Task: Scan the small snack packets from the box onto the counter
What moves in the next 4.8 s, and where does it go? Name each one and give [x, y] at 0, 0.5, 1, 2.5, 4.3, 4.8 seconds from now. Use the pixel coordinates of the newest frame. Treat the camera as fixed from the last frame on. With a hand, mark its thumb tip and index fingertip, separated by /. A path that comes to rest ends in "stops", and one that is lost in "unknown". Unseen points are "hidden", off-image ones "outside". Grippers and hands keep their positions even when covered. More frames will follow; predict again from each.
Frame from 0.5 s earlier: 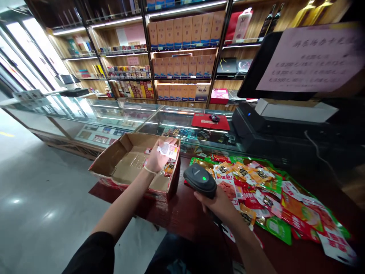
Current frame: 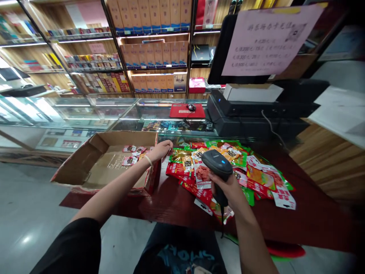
black handheld barcode scanner: [217, 167] [208, 165] [158, 156] [144, 151] [165, 145] [148, 144]
small pink-and-white snack packet: [129, 161] [129, 161] [129, 161] [125, 139] [163, 157] [163, 157]
left hand: [170, 149]/[171, 150] [163, 142]/[164, 140] [126, 149]/[126, 149] [127, 142]/[125, 139] [126, 144]/[126, 142] [129, 156]/[133, 148]
right hand: [208, 173]/[210, 179] [199, 173]/[202, 177] [151, 165]/[157, 166] [138, 158]/[144, 160] [160, 155]/[165, 155] [144, 152]/[148, 150]

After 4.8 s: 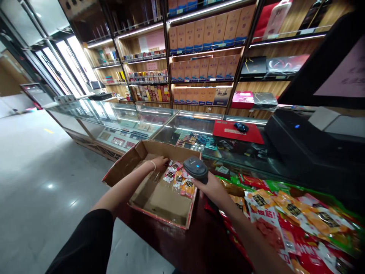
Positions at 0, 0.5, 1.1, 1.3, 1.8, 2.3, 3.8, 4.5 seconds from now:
black handheld barcode scanner: [196, 170] [204, 169] [239, 186] [247, 195] [277, 207] [310, 221] [210, 178] [236, 202]
small pink-and-white snack packet: [169, 162] [173, 157] [206, 161] [212, 162] [234, 183] [236, 207] hidden hidden
small pink-and-white snack packet: [177, 165] [177, 165] [177, 165] [177, 165] [177, 165] [177, 165] [178, 167] [197, 162]
left hand: [164, 169]/[169, 161] [170, 160]/[169, 161] [201, 157]/[198, 156] [207, 161]/[203, 158] [225, 174]/[217, 173] [223, 205]/[229, 207] [176, 172]/[176, 171] [195, 165]/[195, 160]
right hand: [191, 180]/[195, 177] [197, 178]/[203, 179] [229, 198]/[234, 198] [237, 209]/[243, 211] [265, 218]/[269, 223] [292, 228]/[295, 239] [203, 188]/[208, 190] [225, 217]/[232, 218]

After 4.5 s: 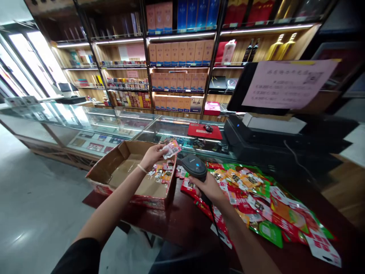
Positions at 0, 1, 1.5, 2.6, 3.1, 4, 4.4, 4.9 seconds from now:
black handheld barcode scanner: [194, 168] [231, 177] [224, 173] [181, 165] [188, 167] [214, 180] [227, 179] [247, 184]
small pink-and-white snack packet: [172, 149] [198, 177] hidden hidden hidden hidden hidden hidden
small pink-and-white snack packet: [153, 169] [153, 169] [153, 169] [155, 167] [154, 154] [183, 156] [191, 160] [199, 175]
left hand: [170, 150]/[171, 148] [192, 185]/[197, 181] [191, 164]/[195, 162] [152, 174]/[156, 163] [153, 156]/[152, 154] [184, 161]/[192, 159] [194, 162]/[197, 164] [197, 178]/[199, 175]
right hand: [188, 177]/[193, 179] [224, 183]/[225, 190] [217, 179]/[219, 186] [175, 171]/[179, 173] [182, 173]/[185, 175] [208, 190]/[210, 193] [221, 188]/[223, 194] [240, 192]/[240, 199]

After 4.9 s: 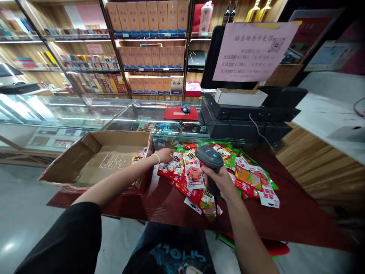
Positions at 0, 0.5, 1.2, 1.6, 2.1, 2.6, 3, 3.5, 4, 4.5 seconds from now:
black handheld barcode scanner: [209, 159] [193, 155] [148, 146] [153, 142] [159, 141] [187, 151] [208, 167] [198, 174] [192, 174] [170, 158]
small pink-and-white snack packet: [143, 150] [143, 150] [143, 150] [148, 150] [133, 135] [158, 140] [182, 152] [167, 180] [166, 182] [160, 183]
left hand: [172, 160]/[174, 157] [153, 138]/[154, 135] [140, 155]/[142, 151] [148, 156]/[150, 152] [132, 133]/[133, 135] [156, 144]/[154, 145] [178, 156]/[175, 156] [163, 186]/[166, 186] [165, 188]/[169, 183] [145, 169]/[152, 164]
right hand: [202, 167]/[204, 173] [185, 163]/[189, 168] [143, 153]/[148, 155] [147, 149]/[152, 150] [153, 150]/[159, 153] [178, 158]/[183, 163] [201, 176]/[204, 178] [192, 184]/[194, 182] [186, 184]/[190, 185] [165, 168]/[170, 169]

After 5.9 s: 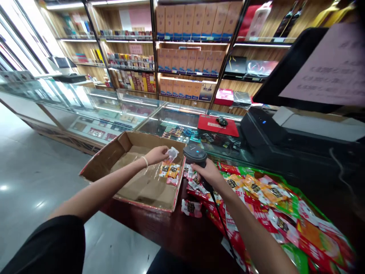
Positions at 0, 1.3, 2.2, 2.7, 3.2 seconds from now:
black handheld barcode scanner: [195, 155] [259, 225] [247, 210] [212, 175] [191, 158]
small pink-and-white snack packet: [172, 154] [214, 184] [199, 187] stops
left hand: [169, 156]/[170, 155] [218, 189]/[214, 187] [213, 218]/[217, 206] [162, 169]/[167, 166] [163, 172]/[168, 162]
right hand: [191, 165]/[194, 164] [254, 241]/[249, 228] [239, 220]/[240, 222] [206, 184]/[210, 189] [185, 167]/[192, 168]

